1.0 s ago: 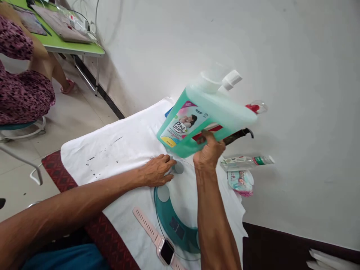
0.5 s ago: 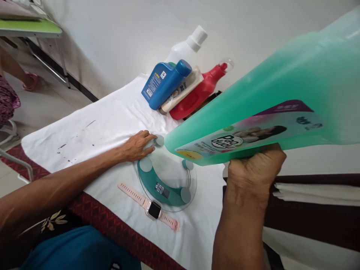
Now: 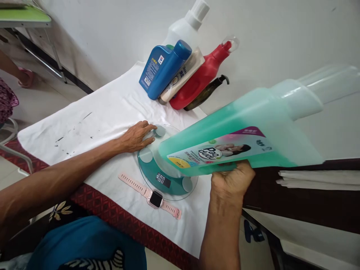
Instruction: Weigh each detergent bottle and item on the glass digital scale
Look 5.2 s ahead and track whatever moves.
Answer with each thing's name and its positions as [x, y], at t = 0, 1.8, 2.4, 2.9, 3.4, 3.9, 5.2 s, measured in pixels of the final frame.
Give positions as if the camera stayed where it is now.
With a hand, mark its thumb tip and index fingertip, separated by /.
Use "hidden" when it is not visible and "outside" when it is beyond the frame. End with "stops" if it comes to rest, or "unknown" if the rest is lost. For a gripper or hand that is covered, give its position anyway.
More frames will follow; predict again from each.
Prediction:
mint green detergent bottle: [239, 135] [237, 137] [237, 137] [237, 137] [236, 140] [251, 156] [238, 117]
right hand: [232, 149]/[236, 151] [204, 165]/[210, 177] [206, 165]/[209, 175] [233, 169]/[228, 155] [237, 160]/[232, 155] [288, 168]/[259, 184] [251, 117]/[252, 129]

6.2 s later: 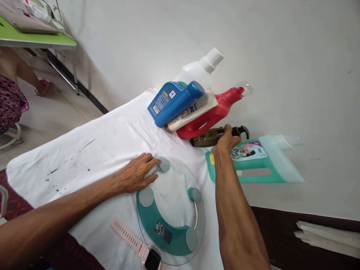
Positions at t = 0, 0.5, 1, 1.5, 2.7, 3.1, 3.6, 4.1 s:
dark olive pump bottle: [214, 137] [228, 207] [212, 207] [213, 200] stops
right hand: [228, 123]/[225, 127] [261, 193]/[236, 189] [221, 195]/[216, 185] [195, 206]/[204, 191] [218, 222]/[208, 201] [214, 219]/[203, 200] stops

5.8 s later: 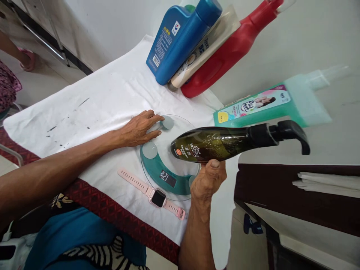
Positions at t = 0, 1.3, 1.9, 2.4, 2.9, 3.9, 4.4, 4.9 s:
dark olive pump bottle: [222, 143] [238, 125] [246, 119] stops
red OMO detergent bottle: [225, 52] [225, 52] [225, 52] [227, 53] [255, 61] [245, 138] [252, 135] [252, 135]

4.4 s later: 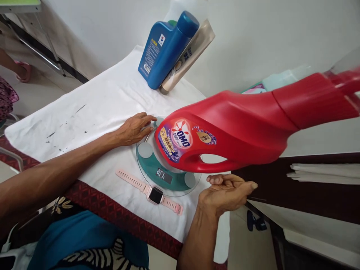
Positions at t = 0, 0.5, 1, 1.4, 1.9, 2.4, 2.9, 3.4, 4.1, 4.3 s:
red OMO detergent bottle: [239, 131] [239, 131] [239, 131] [239, 131] [239, 131] [238, 132] [288, 186] [295, 174] [265, 147] [265, 147]
right hand: [258, 184]/[223, 181] [232, 168]/[214, 179] [211, 165]/[204, 177] [207, 159]/[197, 174] [201, 163]/[196, 175] [220, 147]/[222, 168] [296, 201]/[285, 230] [296, 182]/[275, 200] [268, 151]/[274, 162] unknown

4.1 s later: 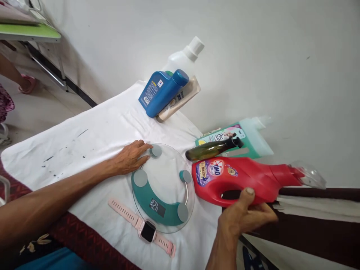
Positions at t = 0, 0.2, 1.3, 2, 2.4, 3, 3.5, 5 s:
beige Rejoice tube: [179, 100] [179, 100] [203, 108] [215, 168] [217, 167] [217, 167] [217, 167] [210, 164]

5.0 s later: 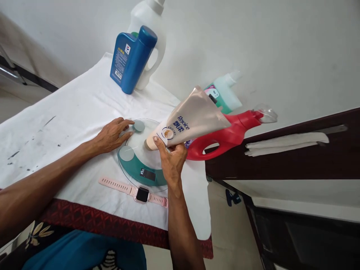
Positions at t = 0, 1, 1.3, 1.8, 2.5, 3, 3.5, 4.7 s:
beige Rejoice tube: [186, 122] [227, 149] [226, 149] [228, 157] [219, 155] [223, 152] stops
blue plastic bottle: [131, 59] [131, 59] [131, 59] [131, 59] [131, 59] [131, 59] [127, 64] [181, 131]
left hand: [132, 133]/[135, 125] [131, 133]/[132, 125] [128, 132]/[129, 125] [127, 131]/[128, 123] [126, 131]/[128, 123] [126, 132]/[128, 126] [127, 132]/[130, 128] [127, 131]/[129, 124]
right hand: [155, 137]/[162, 139] [194, 149]/[203, 152] [194, 149]/[203, 151] [198, 156]/[205, 159] [189, 157]/[201, 159] [164, 103]/[182, 95] [129, 54]/[139, 64] [181, 128]/[192, 119]

